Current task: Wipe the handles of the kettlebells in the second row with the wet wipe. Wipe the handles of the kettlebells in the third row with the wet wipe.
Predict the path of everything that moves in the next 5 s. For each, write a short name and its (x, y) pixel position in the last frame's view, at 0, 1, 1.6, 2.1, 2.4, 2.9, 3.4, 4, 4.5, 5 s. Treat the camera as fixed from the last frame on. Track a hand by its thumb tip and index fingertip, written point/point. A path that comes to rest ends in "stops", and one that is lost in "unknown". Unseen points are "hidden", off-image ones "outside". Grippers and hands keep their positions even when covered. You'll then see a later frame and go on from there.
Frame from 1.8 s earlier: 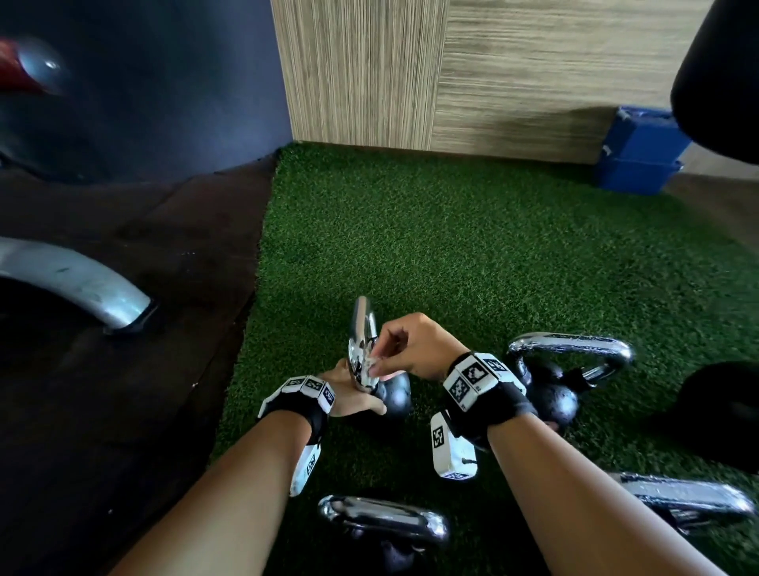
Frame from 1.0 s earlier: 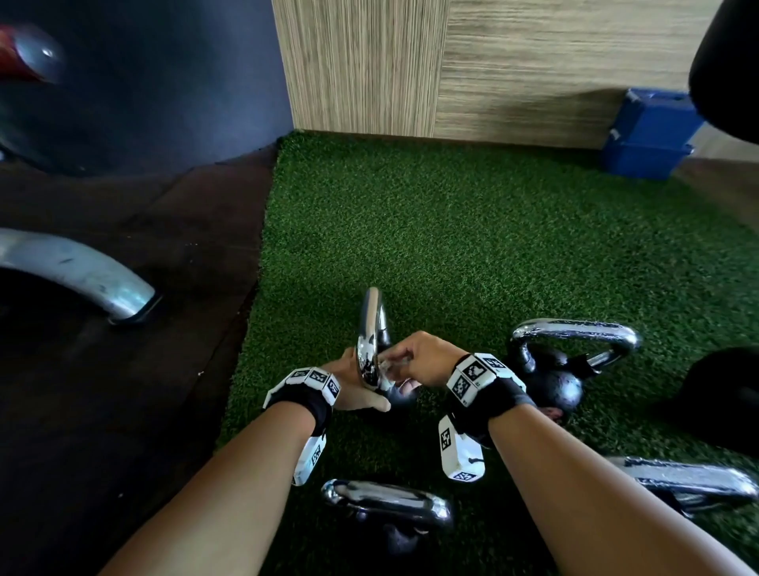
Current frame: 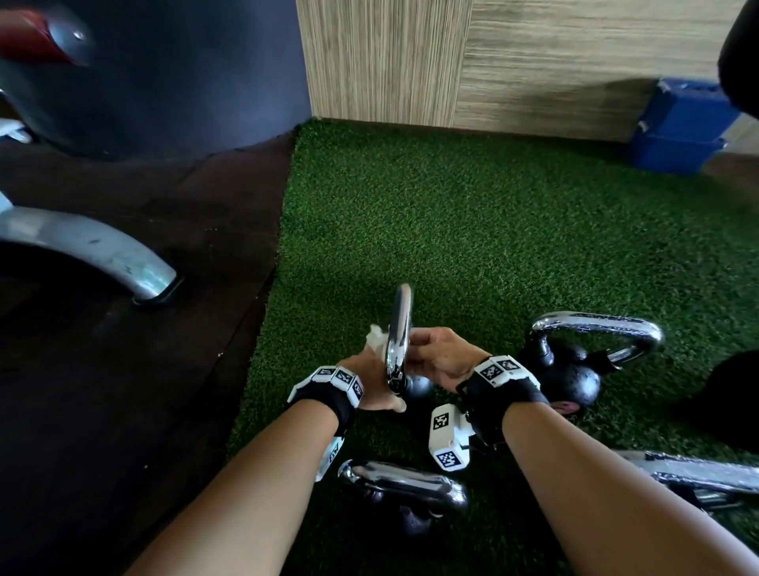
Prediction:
white wet wipe: (377, 340) (421, 306) (419, 316) hidden hidden hidden (653, 322) outside (748, 343) (658, 305)
left hand: (404, 406)/(398, 355) (405, 413)/(392, 345) (405, 423)/(398, 343) (420, 390)/(409, 362) (382, 367)/(416, 311) (366, 335)/(388, 314) (521, 330)/(529, 299) (554, 370)/(526, 344) (546, 398)/(513, 376) (581, 375)/(534, 375)
right hand: (398, 353)/(386, 343) (412, 311)/(424, 317) (419, 314)/(419, 321) (427, 312)/(397, 285) (455, 326)/(451, 324) (461, 348)/(461, 347) (631, 336)/(631, 325) (733, 361)/outside (740, 351)/(736, 326) (661, 307)/(646, 298)

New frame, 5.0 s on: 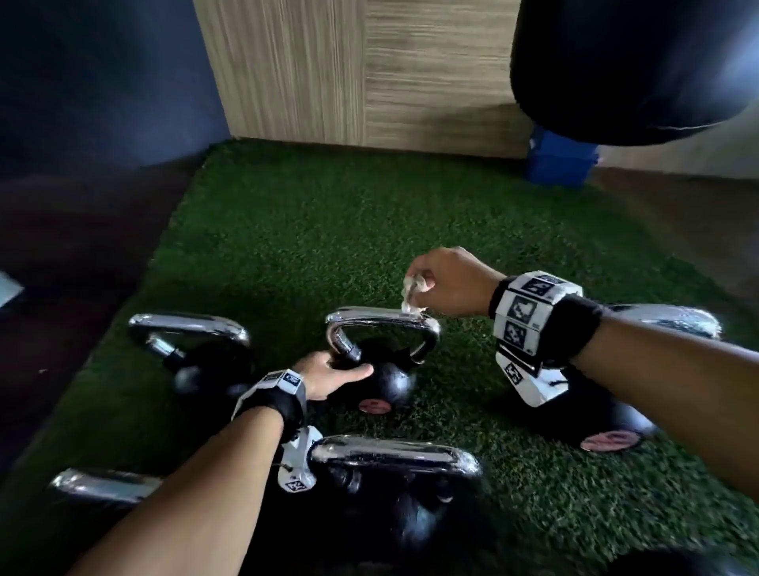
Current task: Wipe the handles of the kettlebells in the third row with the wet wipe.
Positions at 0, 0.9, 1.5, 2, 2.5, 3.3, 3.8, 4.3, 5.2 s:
white wet wipe: (413, 293) (394, 312) (430, 320) (442, 338) (439, 350) (386, 295) (374, 305) (336, 310) (333, 361)
left hand: (374, 368)/(353, 373) (376, 359)/(346, 354) (376, 358)/(348, 353) (375, 359)/(343, 354) (348, 375)/(333, 374) (391, 285)/(391, 271) (378, 305)/(378, 290) (334, 313)/(331, 297) (344, 351)/(340, 349)
right hand: (410, 295)/(407, 287) (394, 299)/(394, 303) (425, 320)/(426, 318) (441, 351)/(444, 339) (439, 349)/(437, 345) (396, 301)/(404, 242) (402, 372)/(411, 349) (405, 368)/(415, 353) (408, 374)/(414, 359)

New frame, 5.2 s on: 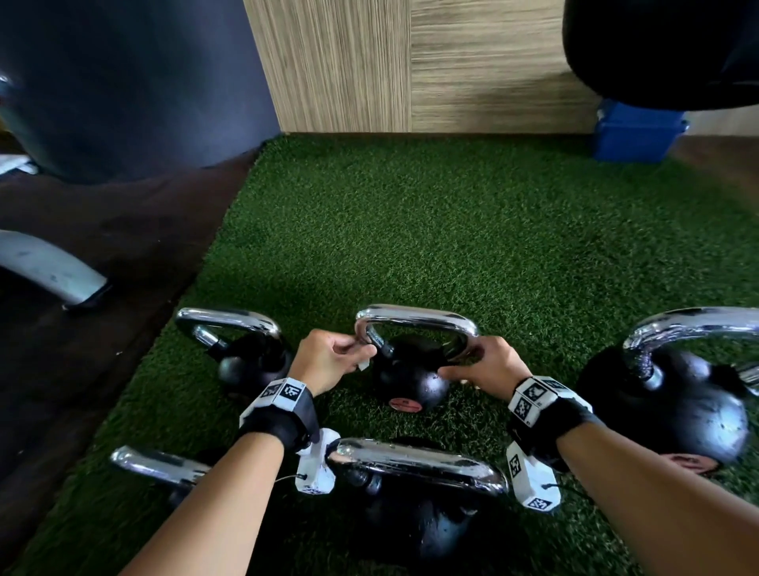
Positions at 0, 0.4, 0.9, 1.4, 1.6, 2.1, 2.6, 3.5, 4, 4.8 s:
white wet wipe: (362, 357) (396, 330) (404, 305) (412, 279) (411, 300) (405, 332) (400, 378) (380, 267) (460, 284) (433, 292)
left hand: (373, 348)/(370, 346) (400, 314)/(394, 316) (395, 312)/(400, 313) (397, 287)/(405, 275) (405, 303)/(411, 289) (404, 337)/(404, 327) (403, 386)/(409, 364) (383, 272)/(378, 251) (388, 392)/(403, 327) (443, 409)/(424, 333)
right hand: (439, 375)/(446, 359) (449, 405)/(438, 387) (421, 365)/(429, 340) (420, 369)/(432, 339) (422, 370)/(436, 341) (416, 369)/(435, 340) (416, 369)/(434, 338) (394, 273)/(392, 276) (451, 285)/(453, 286) (432, 302)/(428, 307)

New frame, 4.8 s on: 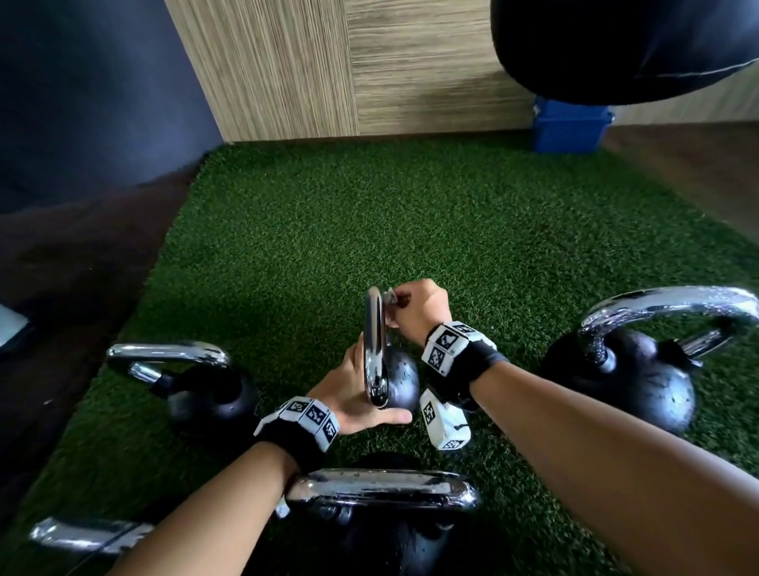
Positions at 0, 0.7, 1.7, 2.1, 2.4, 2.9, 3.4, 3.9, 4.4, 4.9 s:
white wet wipe: (390, 298) (379, 296) (373, 371) (382, 383) (386, 380) (381, 365) (361, 329) (387, 309) (390, 306) (396, 340)
black kettlebell with chrome handle and red label: (384, 362) (377, 358) (365, 355) (379, 365) (380, 364) (379, 365) (379, 365) (380, 365) (381, 364) (375, 370)
left hand: (411, 419)/(386, 341) (395, 404)/(381, 359) (388, 401)/(393, 382) (390, 422)/(385, 380) (393, 426)/(392, 378) (384, 420)/(385, 375) (382, 420)/(368, 350) (384, 424)/(366, 349) (385, 422)/(367, 344) (348, 342)/(352, 340)
right hand: (390, 308)/(387, 314) (386, 299)/(378, 304) (372, 376)/(368, 367) (384, 385)/(370, 388) (387, 389)/(376, 397) (376, 370)/(357, 363) (372, 340)/(371, 329) (381, 306)/(392, 314) (388, 307)/(392, 317) (390, 327)/(396, 327)

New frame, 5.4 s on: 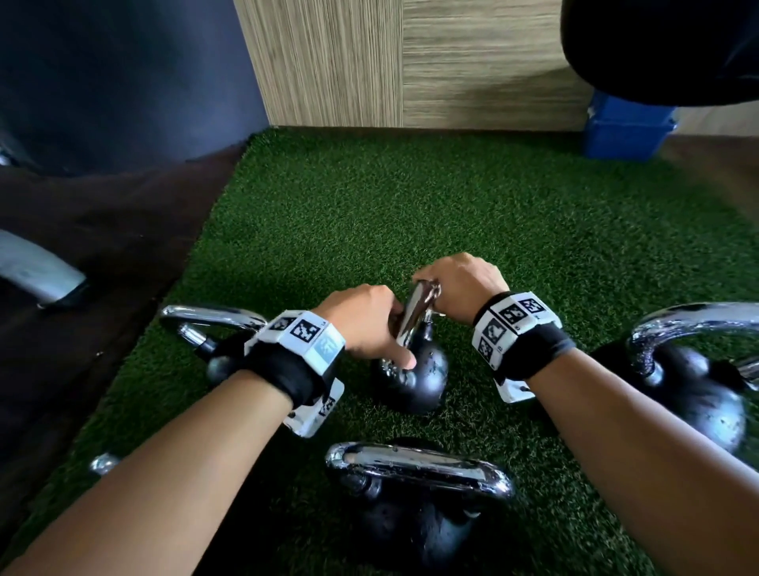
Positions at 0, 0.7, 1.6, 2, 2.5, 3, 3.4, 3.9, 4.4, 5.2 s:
white wet wipe: (436, 311) (480, 354) (457, 467) (445, 494) (472, 481) (502, 489) (513, 509) (509, 522) (438, 485) (441, 484)
black kettlebell with chrome handle and red label: (412, 356) (413, 368) (421, 418) stops
left hand: (415, 364)/(392, 335) (376, 331)/(421, 302) (374, 513)/(369, 438) (413, 545)/(401, 482) (414, 556)/(388, 442) (412, 552)/(392, 452) (412, 551)/(390, 451) (384, 560)/(378, 486) (412, 447)/(451, 414) (442, 493)/(445, 444)
right hand: (427, 292)/(420, 293) (460, 324)/(474, 327) (448, 502)/(416, 447) (431, 504)/(414, 440) (458, 476)/(467, 452) (506, 474)/(510, 477) (525, 514)/(525, 504) (512, 522)/(512, 515) (446, 503)/(467, 462) (447, 533)/(454, 486)

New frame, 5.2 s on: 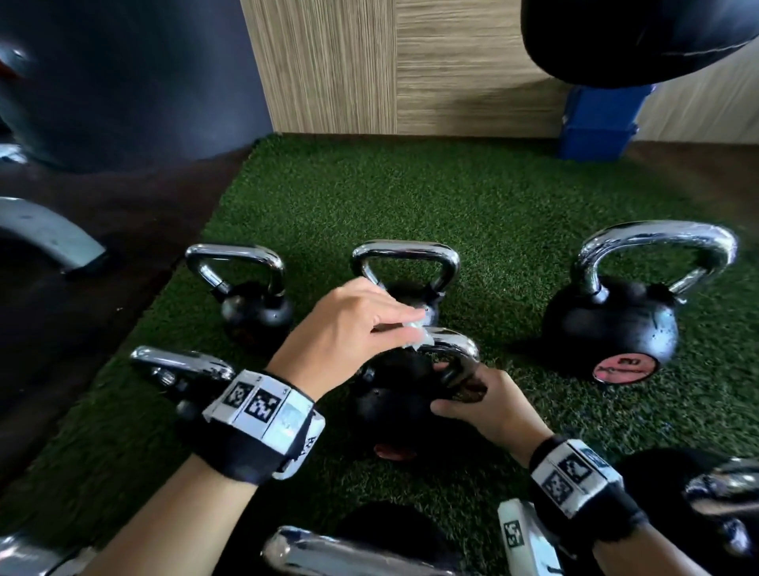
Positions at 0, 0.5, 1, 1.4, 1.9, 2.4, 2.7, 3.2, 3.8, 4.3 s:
white wet wipe: (421, 335) (353, 324) (329, 358) (342, 375) (394, 333) (405, 310) (412, 296) (405, 309) (379, 391) (375, 423)
left hand: (421, 336)/(424, 309) (350, 324)/(358, 302) (319, 361)/(326, 337) (342, 381)/(346, 362) (394, 332)/(395, 335) (405, 325)/(411, 335) (406, 303)/(417, 289) (403, 318)/(412, 301) (383, 391)/(388, 393) (380, 434)/(385, 410)
right hand: (429, 409)/(436, 380) (428, 395)/(435, 374) (426, 395)/(434, 377) (427, 398)/(434, 375) (435, 447)/(420, 432) (390, 383)/(420, 347) (395, 384)/(419, 349) stops

